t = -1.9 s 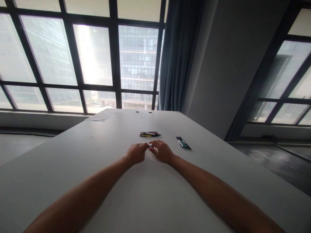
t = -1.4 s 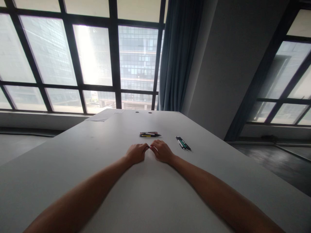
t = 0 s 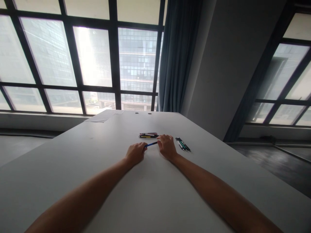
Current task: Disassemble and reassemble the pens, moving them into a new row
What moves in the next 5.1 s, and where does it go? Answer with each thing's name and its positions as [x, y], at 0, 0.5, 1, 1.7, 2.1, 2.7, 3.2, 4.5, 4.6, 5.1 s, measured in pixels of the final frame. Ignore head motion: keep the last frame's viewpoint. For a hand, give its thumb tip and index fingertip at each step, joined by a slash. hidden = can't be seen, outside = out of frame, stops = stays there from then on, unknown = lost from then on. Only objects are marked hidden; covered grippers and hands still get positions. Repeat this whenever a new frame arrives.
blue pen: [152, 144] [159, 145] [159, 148] [157, 149] [160, 150] [163, 145] [164, 144] [157, 146] [162, 143] [188, 142]
left hand: [146, 148]/[147, 146] [144, 149]/[145, 145] [144, 148]/[144, 150] [144, 148]/[144, 150] [145, 148]/[144, 150] [145, 148]/[144, 150] [145, 148]/[144, 150] [147, 153]/[159, 149] [147, 153]/[158, 147] [150, 152]/[151, 154]
right hand: [158, 141]/[156, 141] [149, 150]/[154, 149] [148, 154]/[156, 154] [146, 156]/[155, 153] [148, 151]/[155, 152] [156, 140]/[159, 139] [155, 147]/[156, 149] [159, 139]/[157, 134] [163, 136]/[162, 130] [188, 141]/[188, 139]

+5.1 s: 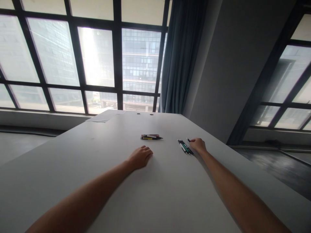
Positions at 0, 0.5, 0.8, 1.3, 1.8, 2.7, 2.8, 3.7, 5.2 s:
black pen: [154, 138] [154, 138] [154, 138] [154, 137] [151, 147] [149, 148] stops
left hand: [152, 155]/[153, 156] [151, 155]/[152, 157] [151, 154]/[152, 157] [151, 155]/[153, 157] [149, 149]/[153, 144] [146, 151]/[149, 149] [146, 151]/[149, 149] [150, 151]/[148, 151] [148, 150]/[148, 148]
right hand: [191, 144]/[190, 142] [190, 143]/[188, 141] [173, 139]/[172, 138] [163, 139]/[162, 139] [156, 146]/[155, 148] [155, 145]/[155, 151] [155, 145]/[155, 151] [154, 144]/[157, 154] [154, 147]/[154, 145]

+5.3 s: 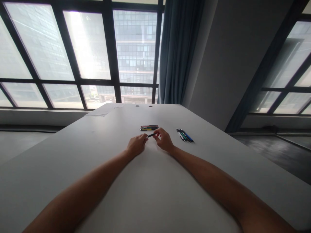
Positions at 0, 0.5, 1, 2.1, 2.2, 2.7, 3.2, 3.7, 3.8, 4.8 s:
right hand: [153, 136]/[154, 134] [151, 136]/[152, 136] [150, 138]/[152, 139] [151, 138]/[152, 142] [152, 139]/[152, 141] [153, 136]/[154, 141] [152, 138]/[152, 139] [151, 139]/[151, 136] stops

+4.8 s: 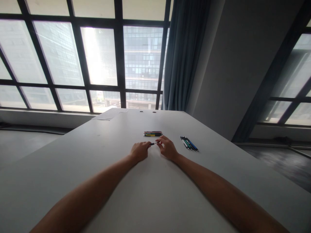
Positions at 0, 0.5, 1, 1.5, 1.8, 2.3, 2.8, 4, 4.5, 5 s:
black pen: [147, 146] [147, 145] [147, 145] [147, 145] [146, 145] [146, 145] [145, 146] [142, 145] [140, 146] [140, 147]
small pen tip cone: [157, 143] [158, 142] [158, 142] [157, 144] [157, 143] [167, 139] [167, 140] hidden hidden hidden
right hand: [158, 143]/[155, 142] [159, 144]/[156, 143] [160, 144]/[156, 143] [158, 144]/[155, 144] [158, 143]/[156, 142] [168, 140]/[166, 140] [167, 140]/[166, 140] [155, 145]/[153, 145] [157, 144]/[157, 145] [163, 140]/[164, 141]

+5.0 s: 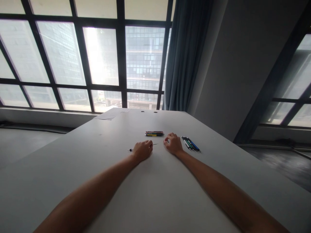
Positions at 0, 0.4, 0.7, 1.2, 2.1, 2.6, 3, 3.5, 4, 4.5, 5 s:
black pen: [141, 147] [141, 148] [141, 148] [141, 148] [139, 147] [139, 148] [139, 146] [144, 142] [147, 143] stops
thin ink refill: [155, 144] [155, 145] [156, 146] [156, 146] [159, 143] [162, 141] stops
left hand: [152, 146]/[151, 147] [152, 147]/[152, 148] [152, 147]/[152, 148] [154, 147]/[152, 148] [151, 144]/[150, 145] [151, 146]/[150, 147] [149, 146]/[151, 142] [147, 149]/[156, 143] [150, 147]/[154, 140] [146, 144]/[144, 148] [151, 147]/[154, 145]
right hand: [165, 141]/[166, 142] [164, 141]/[165, 141] [161, 146]/[159, 143] [160, 145]/[158, 145] [165, 143]/[165, 143] [167, 144]/[167, 145] [167, 145]/[166, 142] [167, 145]/[165, 142] [167, 145]/[165, 142] [174, 141]/[173, 142] [167, 144]/[167, 145]

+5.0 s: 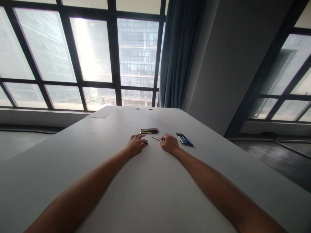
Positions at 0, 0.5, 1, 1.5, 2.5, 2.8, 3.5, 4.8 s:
black pen: [141, 141] [135, 141] [136, 141] [138, 141] stops
right hand: [161, 141]/[162, 141] [161, 138]/[159, 139] [157, 138]/[155, 140] [152, 141]/[151, 142] [160, 139]/[160, 139] [160, 139]/[159, 140] [153, 138]/[153, 140] [149, 143]/[150, 140]

